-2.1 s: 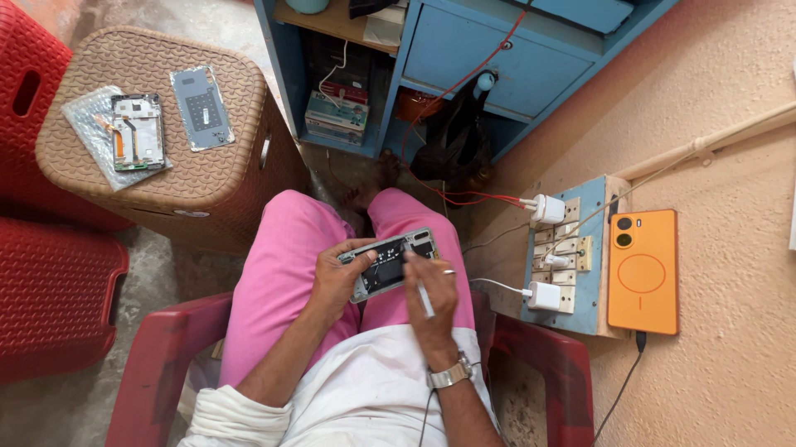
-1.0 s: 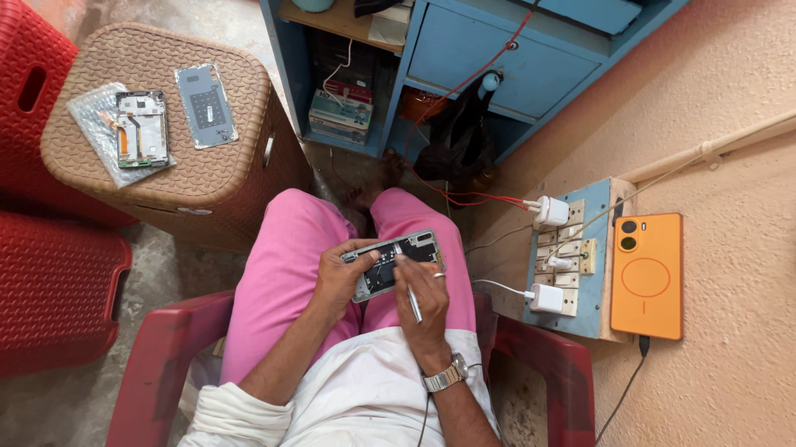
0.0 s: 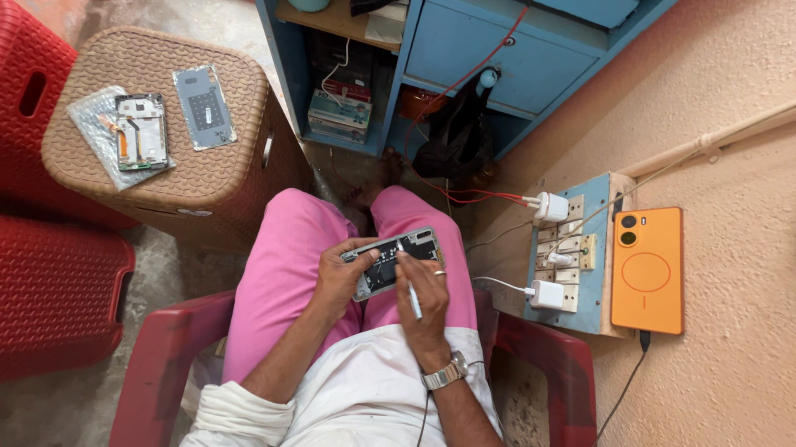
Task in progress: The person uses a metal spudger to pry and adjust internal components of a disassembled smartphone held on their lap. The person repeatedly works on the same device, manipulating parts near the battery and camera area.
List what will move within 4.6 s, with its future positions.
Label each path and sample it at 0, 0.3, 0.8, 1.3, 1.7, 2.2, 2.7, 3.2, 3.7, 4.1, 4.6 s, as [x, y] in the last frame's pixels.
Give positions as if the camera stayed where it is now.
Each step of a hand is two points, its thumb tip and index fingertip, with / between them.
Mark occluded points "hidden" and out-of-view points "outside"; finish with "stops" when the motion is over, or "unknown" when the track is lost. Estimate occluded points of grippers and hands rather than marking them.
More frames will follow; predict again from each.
slim metal spudger: [410, 286] [410, 287] [418, 283] [424, 283] [425, 286] [430, 287] [418, 287] [415, 283] [418, 284] [404, 291] [425, 288]
right hand: [398, 271]/[397, 256] [399, 272]/[398, 256] [405, 267]/[406, 252] [407, 267]/[408, 250] [416, 263]/[417, 247] [424, 263]/[423, 248] [408, 267]/[409, 251] [402, 268]/[403, 252] [404, 269]/[404, 252] [394, 273]/[395, 257] [411, 267]/[412, 251]

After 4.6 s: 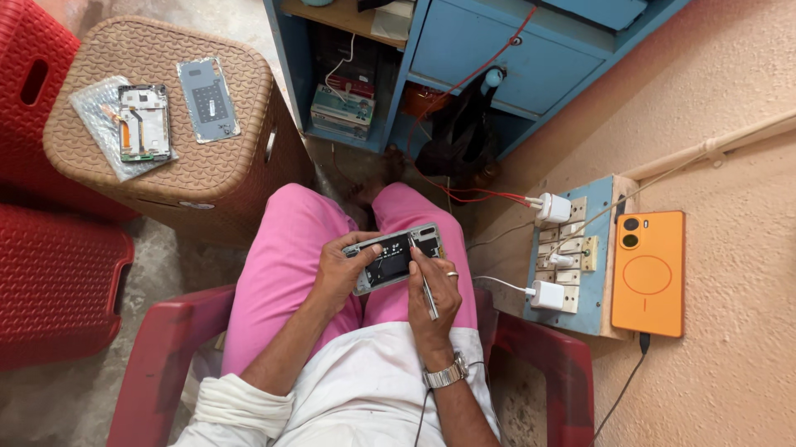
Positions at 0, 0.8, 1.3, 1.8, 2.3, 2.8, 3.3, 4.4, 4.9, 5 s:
opened smartphone with silver frame and black interior: [394, 258] [395, 260] [394, 258] [395, 258] [394, 256] [404, 264] [415, 247] [397, 257] stops
slim metal spudger: [425, 286] [418, 283] [406, 286] [413, 283] [405, 283] [471, 257] [485, 235] [456, 249] stops
left hand: [379, 249]/[381, 238] [379, 250]/[381, 239] [378, 247]/[382, 237] [380, 246]/[383, 237] [381, 245]/[384, 234] [391, 255]/[393, 242] [423, 317]/[438, 301] [385, 244]/[377, 229] [399, 238]/[395, 232] [398, 236]/[395, 231]
right hand: [412, 265]/[413, 249] [404, 266]/[406, 249] [397, 269]/[398, 253] [400, 267]/[403, 250] [394, 268]/[395, 251] [461, 237]/[460, 221] [452, 226]/[456, 220] [429, 240]/[442, 234] stops

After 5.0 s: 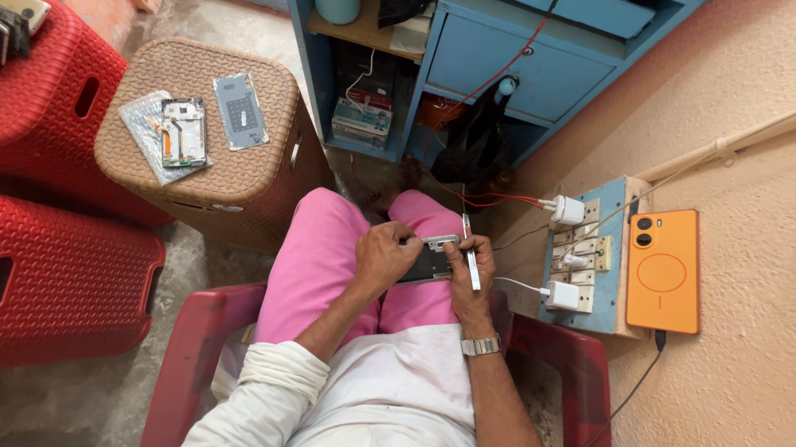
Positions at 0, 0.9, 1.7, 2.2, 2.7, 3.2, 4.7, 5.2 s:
slim metal spudger: [471, 258] [469, 255] [470, 254] [487, 256] [461, 281] [458, 283] [436, 286] [431, 279]
left hand: [414, 240]/[412, 236] [411, 232]/[419, 235] [418, 235]/[419, 241] [402, 252]/[405, 242] [403, 249]/[408, 241] [406, 253]/[408, 242] [396, 252]/[395, 223] [391, 250]/[388, 222]
right hand: [447, 244]/[460, 243] [447, 239]/[457, 240] [449, 237]/[461, 240] [474, 242]/[477, 230] [446, 259]/[448, 244] [438, 261]/[442, 248] [417, 266]/[414, 252] [417, 263]/[415, 248]

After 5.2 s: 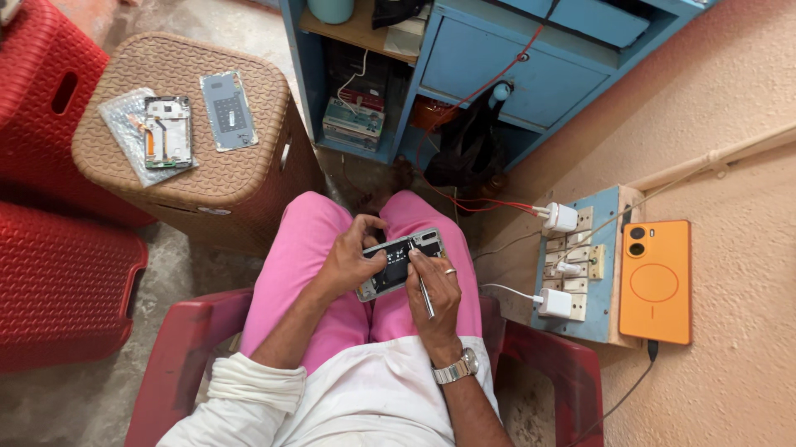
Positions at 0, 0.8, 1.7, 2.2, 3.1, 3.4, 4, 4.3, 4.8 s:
slim metal spudger: [423, 284] [422, 285] [450, 275] [445, 276] stops
left hand: [383, 254]/[380, 225] [384, 254]/[380, 228] [394, 252]/[391, 245] [393, 243]/[390, 240] stops
right hand: [409, 268]/[407, 253] [407, 270]/[405, 255] [440, 255]/[443, 239] [432, 254]/[434, 239] stops

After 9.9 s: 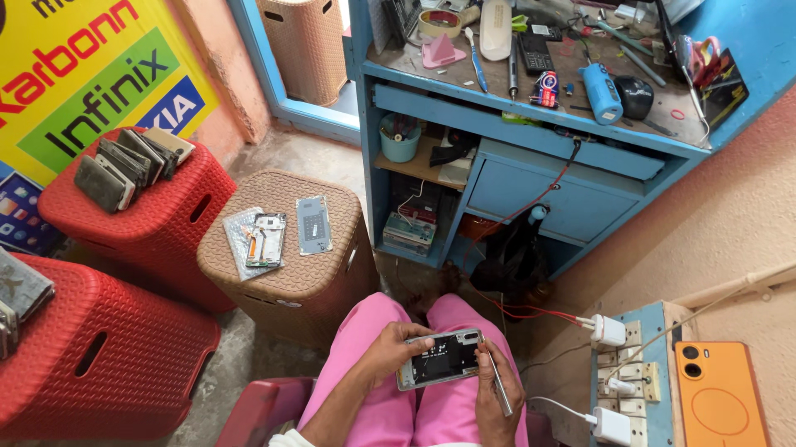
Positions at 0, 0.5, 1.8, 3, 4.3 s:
slim metal spudger: [498, 382] [497, 383] [495, 394] [481, 390] [471, 384]
right hand: [484, 357]/[488, 341] [480, 355]/[488, 339] [478, 363]/[481, 350] [466, 359]/[469, 344] [456, 357]/[458, 343]

